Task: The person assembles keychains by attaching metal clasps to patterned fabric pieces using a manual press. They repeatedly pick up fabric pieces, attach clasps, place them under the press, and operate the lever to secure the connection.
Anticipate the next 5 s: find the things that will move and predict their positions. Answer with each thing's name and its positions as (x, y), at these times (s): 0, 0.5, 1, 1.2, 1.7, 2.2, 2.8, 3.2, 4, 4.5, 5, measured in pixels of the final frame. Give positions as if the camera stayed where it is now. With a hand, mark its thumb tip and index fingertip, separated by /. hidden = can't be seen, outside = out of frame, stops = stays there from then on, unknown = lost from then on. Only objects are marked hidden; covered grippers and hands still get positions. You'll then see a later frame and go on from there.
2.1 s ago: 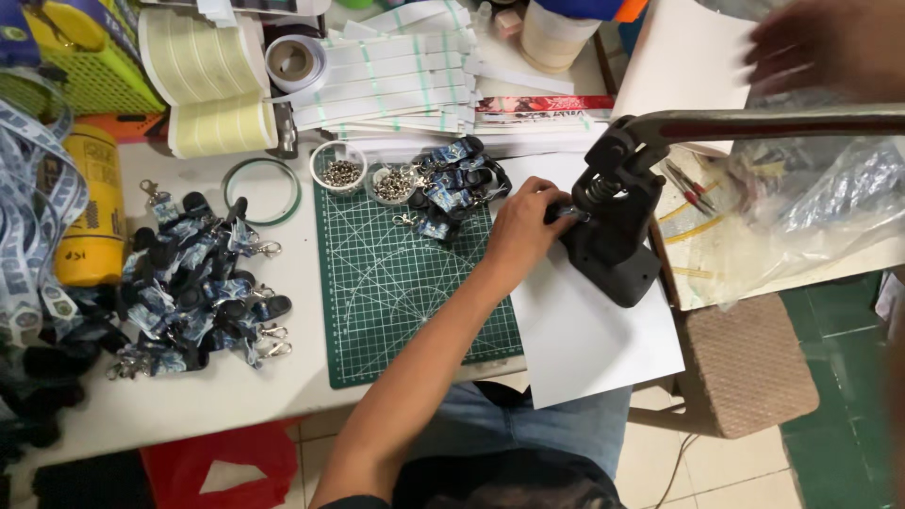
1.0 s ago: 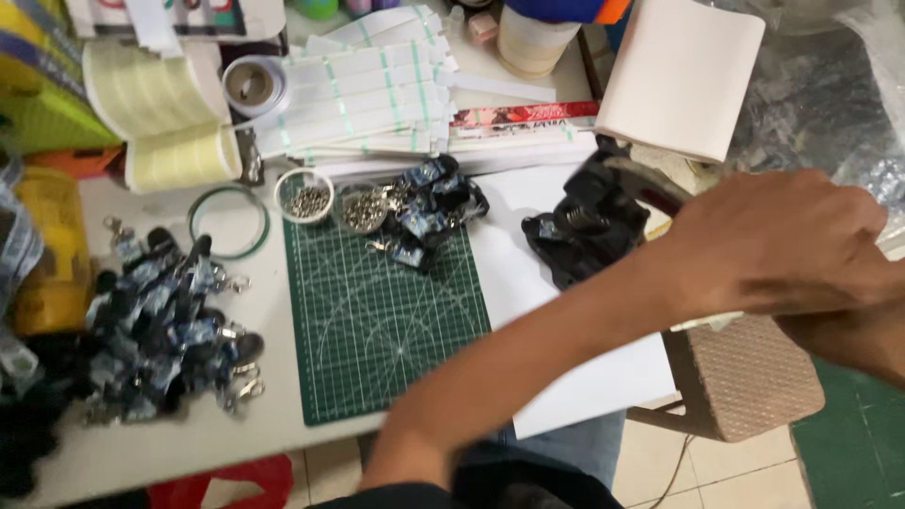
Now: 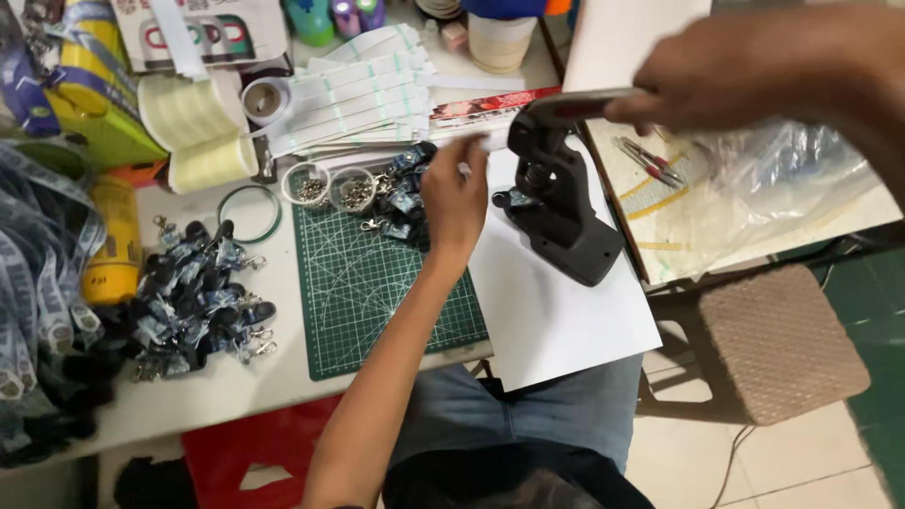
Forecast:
metal lever of the hand press: (608, 103) (628, 141) (608, 144) stops
blue patterned fabric keychain with clasp: (515, 199) (507, 212) (435, 276) (413, 299) (432, 326) (433, 205) hidden hidden hidden hidden hidden
blue patterned fabric keychain with clasp: hidden hidden hidden hidden hidden hidden (225, 310) (312, 295) (387, 306) (397, 305) (400, 305)
left hand: (482, 148)/(487, 131) (515, 219)/(506, 192) (450, 276)/(436, 238) (430, 299)/(415, 256) (445, 325)/(429, 291) (292, 325)/(281, 310) (243, 310)/(236, 308) (300, 299)/(311, 289) (378, 308)/(383, 297) (390, 312)/(392, 297) (393, 317)/(390, 302)
right hand: (625, 115)/(664, 127) (645, 158)/(688, 161) unknown

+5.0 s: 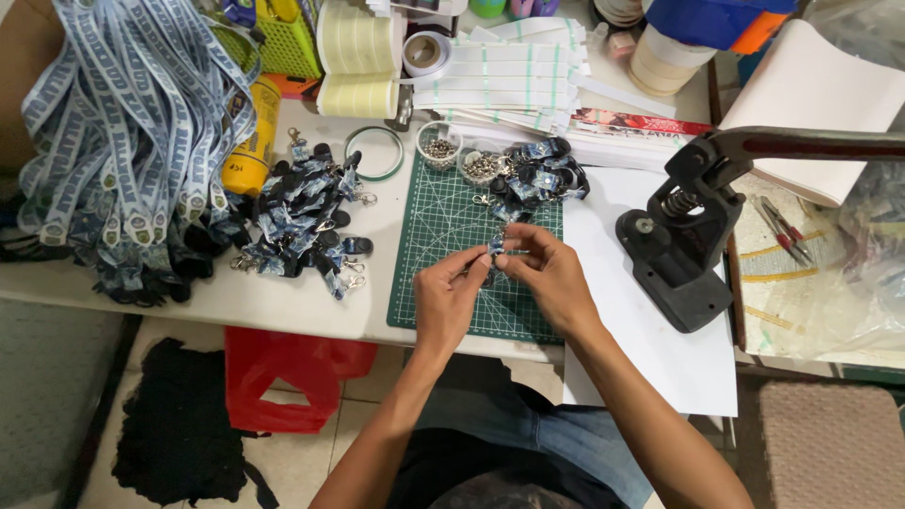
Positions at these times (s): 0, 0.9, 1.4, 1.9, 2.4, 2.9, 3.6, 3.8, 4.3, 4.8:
blue patterned fabric keychain with clasp: (495, 252) (500, 258) (505, 254) (511, 253) (456, 221) (465, 227) (482, 237) (500, 238) (535, 243) (547, 249)
left hand: (487, 260)/(486, 246) (492, 263)/(491, 249) (497, 262)/(495, 249) (500, 255)/(500, 245) (462, 219)/(458, 213) (469, 226)/(465, 218) (475, 246)/(480, 230) (492, 242)/(493, 228) (530, 256)/(524, 252) (543, 266)/(529, 271)
right hand: (501, 262)/(502, 241) (506, 265)/(502, 255) (511, 263)/(508, 251) (510, 250)/(516, 257) (459, 140)/(455, 136) (460, 138)/(465, 140) (544, 230)/(535, 225) (566, 260)/(556, 252) (559, 262)/(553, 254) (552, 268)/(551, 258)

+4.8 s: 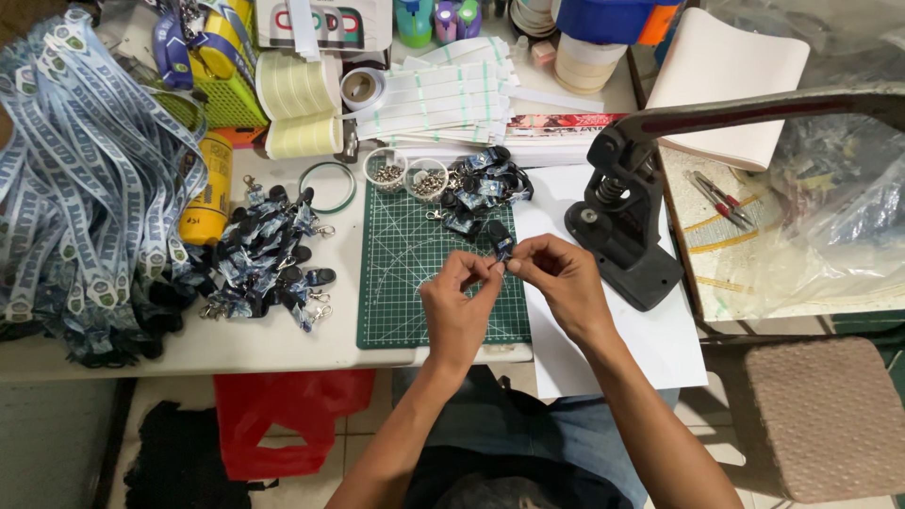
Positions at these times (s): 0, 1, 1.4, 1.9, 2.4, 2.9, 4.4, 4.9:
metal lever of the hand press: (771, 109) (771, 109) (771, 109) (771, 109) (771, 109) (771, 109) (771, 109) (801, 187)
blue patterned fabric keychain with clasp: (503, 249) (546, 244) (552, 278) (562, 286) (574, 279) (561, 194) (594, 224) (601, 231)
left hand: (501, 265)/(488, 272) (528, 242)/(541, 233) (537, 261)/(543, 257) (550, 290)/(551, 278) (563, 278)/(565, 268) (555, 188)/(555, 181) (601, 232)/(599, 215) (605, 240)/(603, 225)
right hand: (512, 266)/(511, 257) (586, 265)/(586, 238) (559, 292)/(549, 264) (559, 295)/(559, 285) (571, 286)/(566, 279) (692, 194)/(687, 182) (709, 144)/(706, 134) (775, 191)/(825, 220)

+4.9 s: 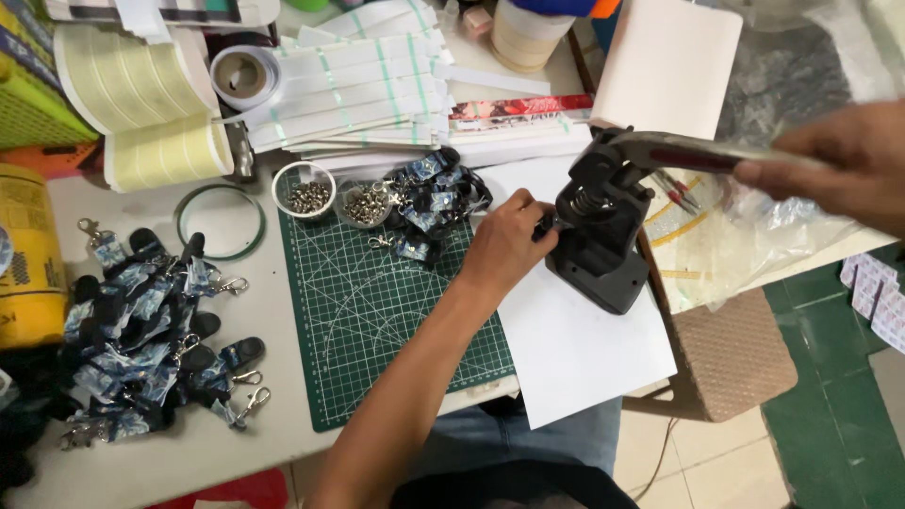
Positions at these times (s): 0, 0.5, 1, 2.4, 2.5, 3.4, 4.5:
metal lever of the hand press: (724, 157) (724, 198) (684, 231) (754, 149) (743, 144) (701, 136) (661, 111)
blue patterned fabric keychain with clasp: (549, 221) (551, 219) (551, 219) (518, 209) (516, 206) (486, 213) (423, 224)
left hand: (555, 230)/(550, 213) (648, 198)/(629, 150) outside/(825, 323) (514, 210)/(507, 195) (512, 205)/(506, 186) (451, 206)/(460, 197) (418, 231)/(408, 216)
right hand: (732, 179)/(770, 202) (716, 223)/(734, 244) (657, 270)/(659, 266) (683, 125)/(672, 117) (679, 127)/(666, 113) (680, 115)/(673, 115) (663, 111)/(665, 96)

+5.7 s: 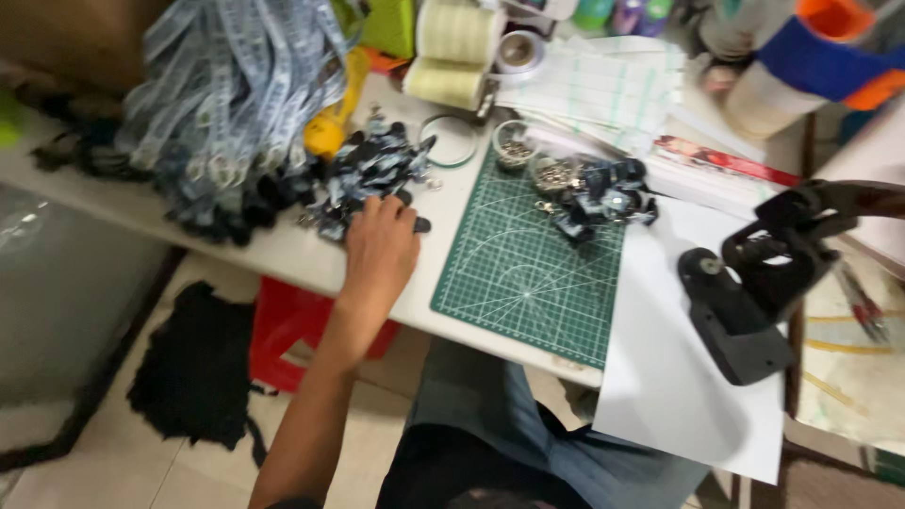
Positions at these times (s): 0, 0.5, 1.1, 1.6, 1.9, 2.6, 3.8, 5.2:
blue patterned fabric keychain with clasp: (407, 225) (484, 237) (487, 221) (505, 221) (520, 235) (526, 240) (509, 224) (526, 237)
left hand: (420, 234)/(415, 216) (498, 230)/(492, 224) (488, 229)/(488, 223) (506, 235)/(510, 226) (517, 248)/(517, 235) (521, 253)/(521, 238) (508, 237)/(507, 229) (522, 245)/(519, 223)
right hand: (762, 276)/(760, 245) (565, 181)/(559, 177) (558, 162)/(567, 159) (570, 178)/(566, 172) (554, 253)/(547, 245) (539, 257)/(536, 250) (531, 156)/(531, 150) (540, 244)/(535, 239)

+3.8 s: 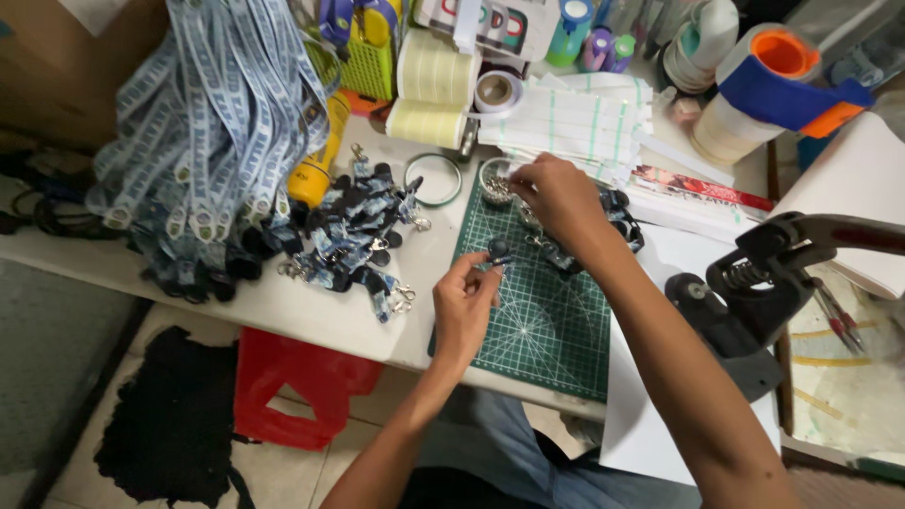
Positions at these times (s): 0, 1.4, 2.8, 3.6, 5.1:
metal lever of the hand press: (863, 236) (863, 236) (863, 236) (863, 236) outside
blue patterned fabric keychain with clasp: (498, 257) (515, 270) (607, 242) (681, 265) (680, 301)
left hand: (498, 270)/(496, 262) (512, 279)/(508, 256) (603, 242)/(610, 230) (683, 270)/(686, 259) (685, 314)/(684, 291)
right hand: (514, 190)/(514, 183) (530, 276)/(524, 270) outside/(888, 291) (708, 276)/(702, 268) (896, 343)/(902, 352)

